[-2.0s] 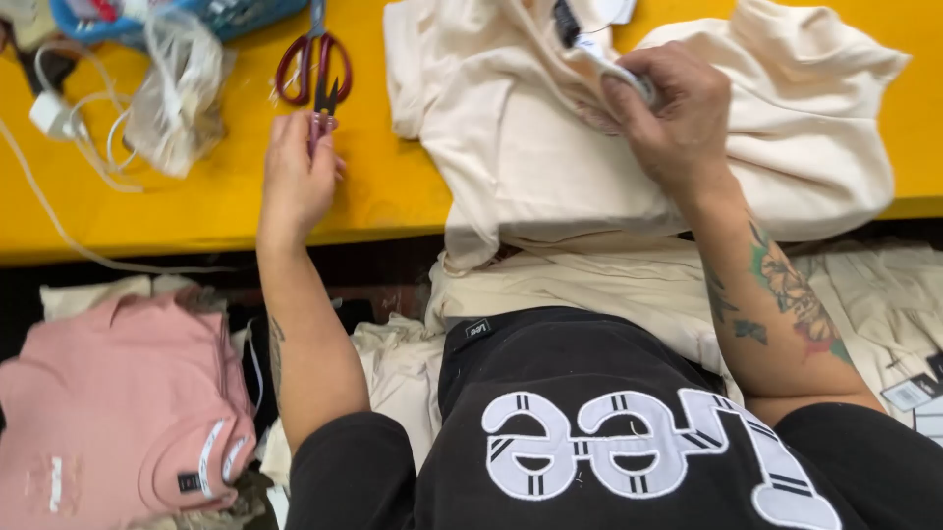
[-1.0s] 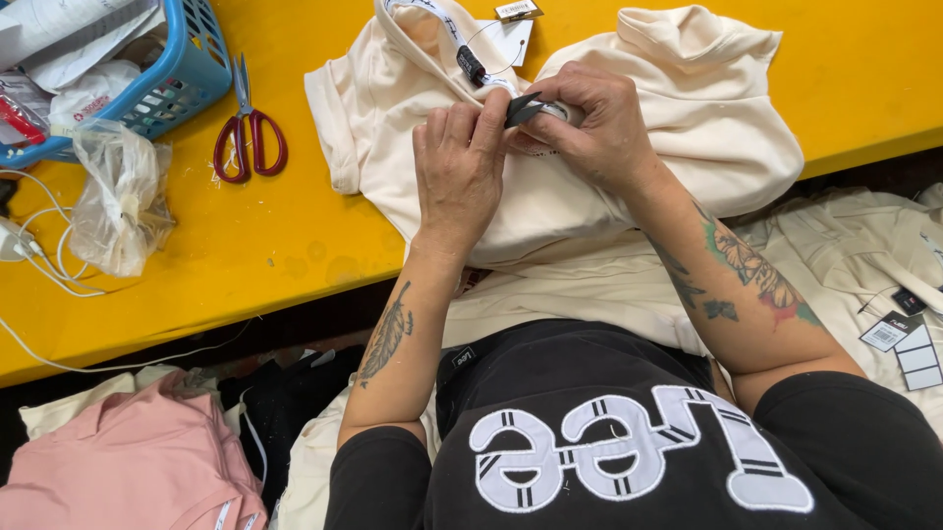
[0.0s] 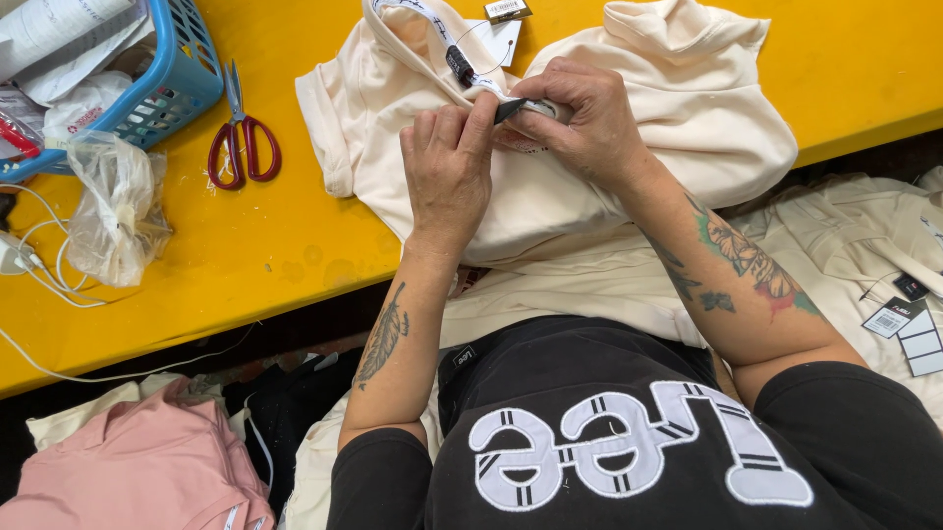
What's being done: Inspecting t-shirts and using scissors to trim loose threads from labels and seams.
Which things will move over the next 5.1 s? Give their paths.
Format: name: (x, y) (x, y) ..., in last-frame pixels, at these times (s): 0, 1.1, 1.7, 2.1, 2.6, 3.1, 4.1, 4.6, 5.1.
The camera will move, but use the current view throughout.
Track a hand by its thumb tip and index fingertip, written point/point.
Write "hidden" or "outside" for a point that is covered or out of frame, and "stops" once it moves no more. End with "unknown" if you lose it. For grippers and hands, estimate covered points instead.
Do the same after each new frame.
pink thread snips: (501, 113) (491, 110) (488, 106) (504, 111) (503, 112) (418, 198) (297, 108) (259, 80) (271, 78)
left hand: (480, 122)/(489, 94) (487, 125)/(483, 90) (484, 119)/(480, 88) (498, 125)/(488, 93) (500, 127)/(490, 95) (477, 193)/(460, 119) unknown
right hand: (508, 111)/(509, 97) (509, 103)/(512, 94) (510, 101)/(510, 95) (512, 108)/(511, 96) (520, 108)/(513, 97) (511, 107)/(513, 96) (516, 97)/(530, 86) (561, 40)/(592, 23) (525, 72)/(540, 68)

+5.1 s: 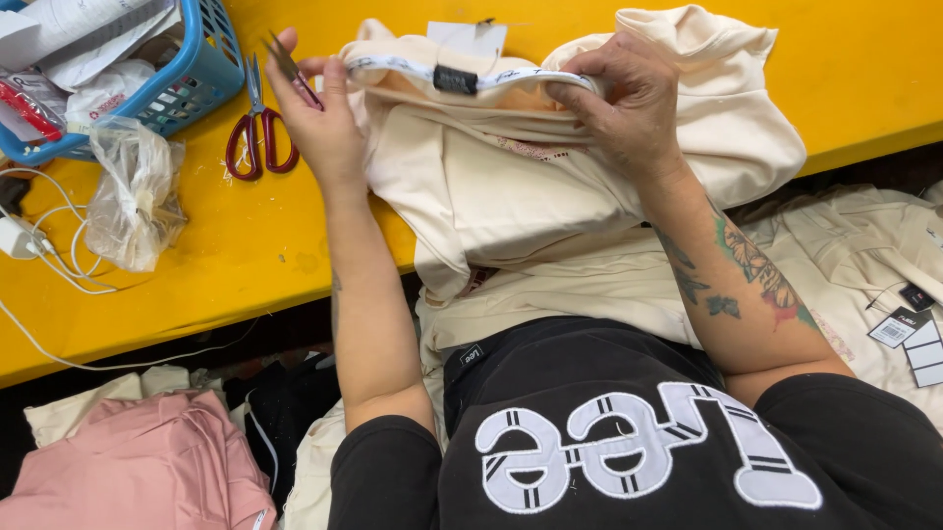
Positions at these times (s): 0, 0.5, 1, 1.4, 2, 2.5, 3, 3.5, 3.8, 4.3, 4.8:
cream FUBU t-shirt: (560, 155) (557, 168) (559, 166) (560, 165) (553, 161) (541, 138) (504, 220) (408, 16) (530, 122) (537, 128) (504, 131)
pink thread snips: (296, 77) (511, 124) (525, 120) (524, 118) (356, 53) (221, 155) stops
left hand: (334, 59)/(297, 34) (494, 105)/(506, 100) (502, 105)/(519, 97) (507, 111)/(521, 97) (363, 70)/(349, 34) (421, 189)/(410, 195) (57, 87)/(28, 80) (124, 100)/(115, 94) (394, 126)/(382, 86) (643, 30)/outside (479, 70)/(495, 48)
right hand: (546, 77)/(561, 74) (527, 124)/(529, 106) (519, 132)/(524, 111) (520, 130)/(523, 110) (552, 64)/(558, 76) (749, 111)/(787, 118) unknown

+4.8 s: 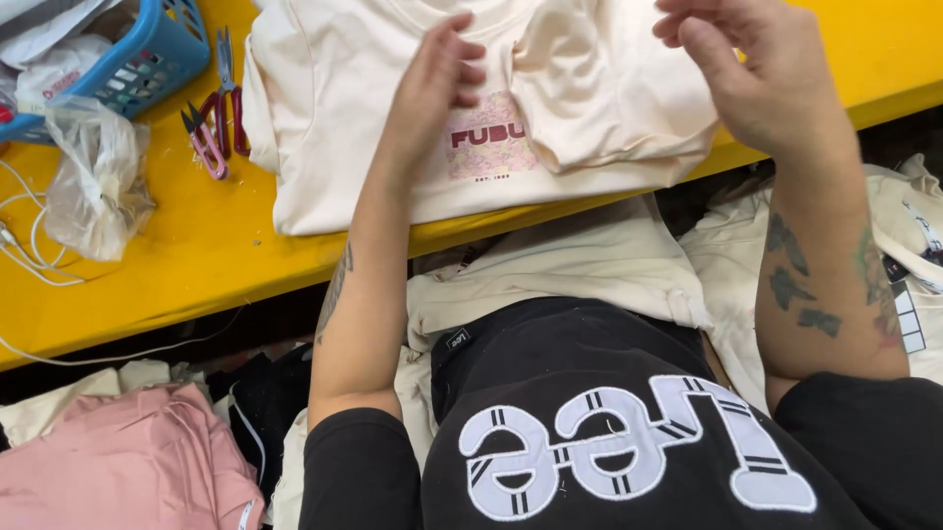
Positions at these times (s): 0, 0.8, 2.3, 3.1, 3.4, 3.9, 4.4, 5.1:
cream FUBU t-shirt: (486, 110) (493, 116) (504, 115) (524, 108) (523, 114) (512, 119) (507, 125) (504, 119)
left hand: (458, 46)/(475, 23) (476, 103)/(474, 99) (453, 164)/(431, 110) (404, 102)/(374, 58) (398, 109)/(401, 95) (436, 195)/(434, 179) (390, 182)/(400, 178) (395, 158)/(391, 154)
right hand: (677, 35)/(652, 22) (608, 82)/(602, 34) (455, 18)/(446, 34) (468, 93)/(451, 51) (544, 87)/(540, 81) (518, 118)/(520, 95) (537, 96)/(524, 93) (541, 101)/(529, 97)

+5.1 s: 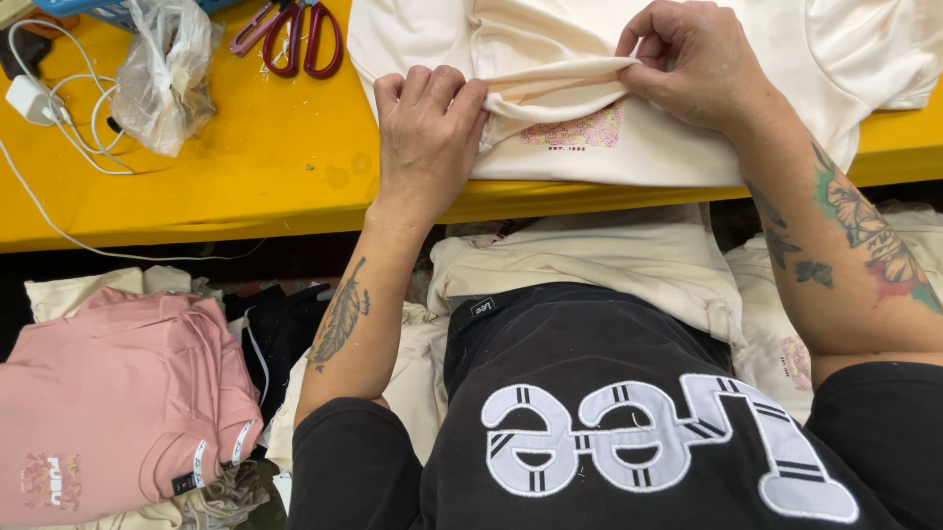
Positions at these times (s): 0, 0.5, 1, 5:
cream FUBU t-shirt: (597, 81) (614, 74) (625, 65) (628, 105)
left hand: (479, 100)/(478, 94) (530, 176)/(537, 148) unknown
right hand: (637, 71)/(626, 64) (642, 64)/(622, 62) (657, 129)/(667, 126) outside

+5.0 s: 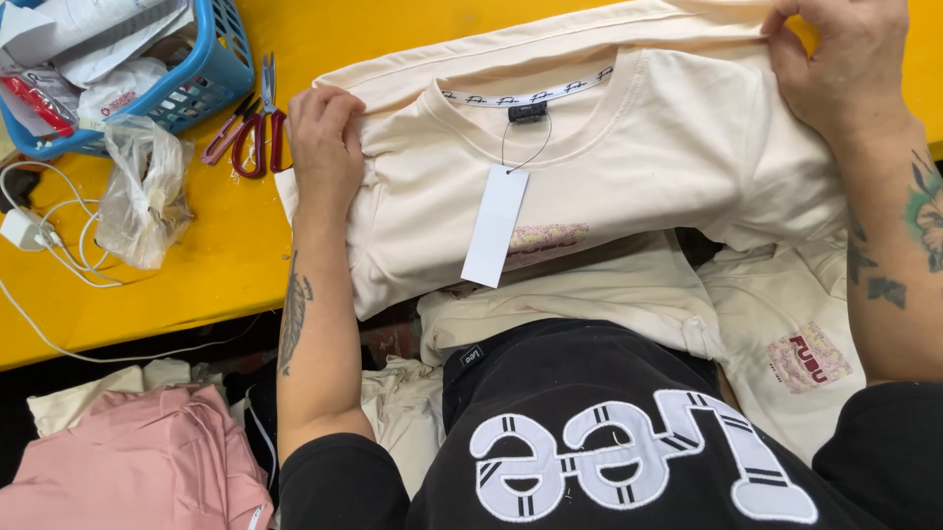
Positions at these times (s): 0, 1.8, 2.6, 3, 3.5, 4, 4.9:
cream FUBU t-shirt: (567, 162) hidden (440, 125) (434, 137) (448, 127) (477, 102) (467, 105)
red-handled scissors: (265, 122) (265, 122) (265, 122) (265, 122) (282, 153) (423, 134) (489, 121)
left hand: (347, 113)/(360, 109) (401, 135)/(417, 103) (361, 201)/(372, 205) (291, 182)/(290, 179) (284, 179)/(267, 201) (415, 187)/(410, 129) (443, 166)/(467, 114)
right hand: (781, 30)/(772, 28) outside (599, 55)/(567, 50) (620, 64)/(584, 51) (550, 99)/(555, 84) (555, 94)/(566, 77) (553, 105)/(561, 81)

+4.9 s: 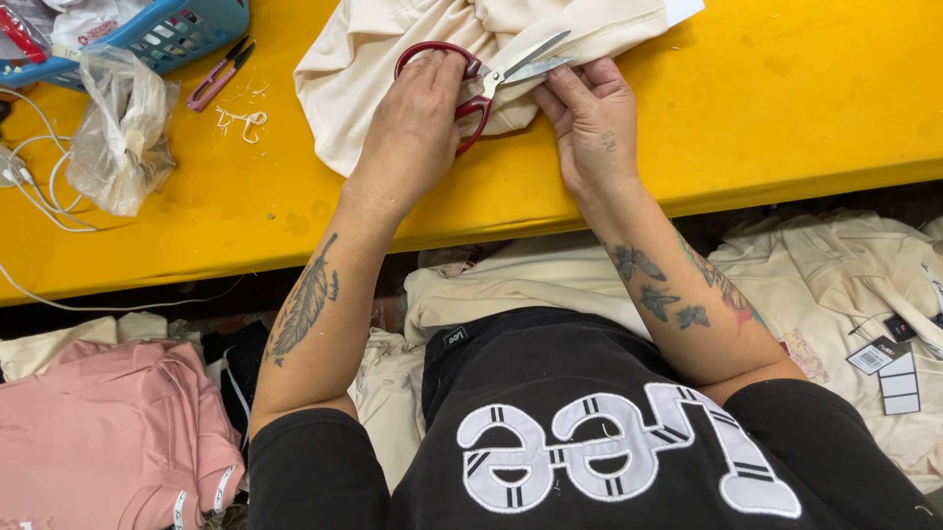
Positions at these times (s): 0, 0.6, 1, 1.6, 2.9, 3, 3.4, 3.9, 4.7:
red-handled scissors: (485, 78) (486, 76) (493, 66) (509, 56) (507, 63) (508, 63) (509, 57) (531, 59) (534, 55)
left hand: (434, 122)/(462, 67) (437, 112)/(459, 80) (448, 109)/(471, 63) (461, 95)/(486, 51) (458, 103)/(482, 59) (460, 101)/(480, 66) (469, 108)/(485, 45) (477, 107)/(504, 56) (510, 102)/(512, 53)
right hand: (552, 68)/(563, 43) (567, 53)/(575, 30) (571, 49)/(579, 34) (570, 51)/(577, 30) (589, 41)/(600, 11) (590, 40)/(601, 10) (619, 27)/(623, 2) stops

